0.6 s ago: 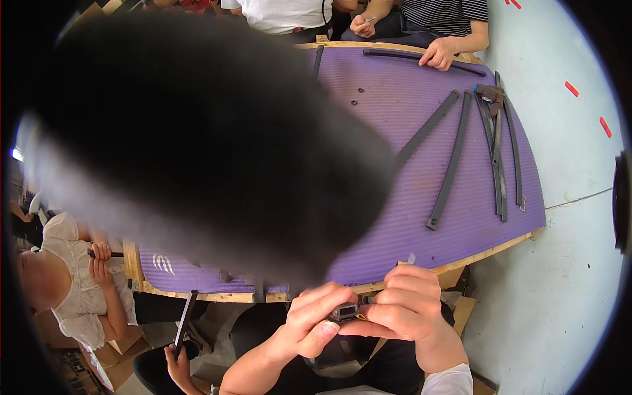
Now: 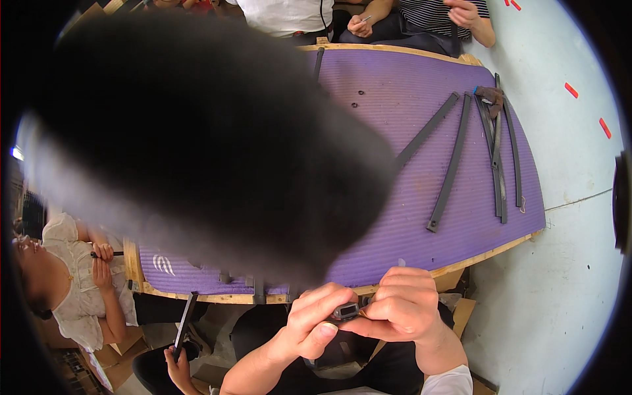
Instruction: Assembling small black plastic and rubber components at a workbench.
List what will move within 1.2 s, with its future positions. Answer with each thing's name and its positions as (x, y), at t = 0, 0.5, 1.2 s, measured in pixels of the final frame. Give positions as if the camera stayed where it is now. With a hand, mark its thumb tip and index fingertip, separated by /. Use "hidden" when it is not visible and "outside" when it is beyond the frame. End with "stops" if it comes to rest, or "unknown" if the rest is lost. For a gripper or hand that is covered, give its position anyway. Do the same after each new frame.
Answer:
black plastic strip with rubber sleeve: (347, 311) (351, 309) (362, 295)
left hand: (330, 332)/(353, 285) (338, 328)/(356, 288) (358, 314)/(359, 284)
right hand: (339, 326)/(377, 315) (346, 320)/(384, 315) (360, 303)/(374, 297)

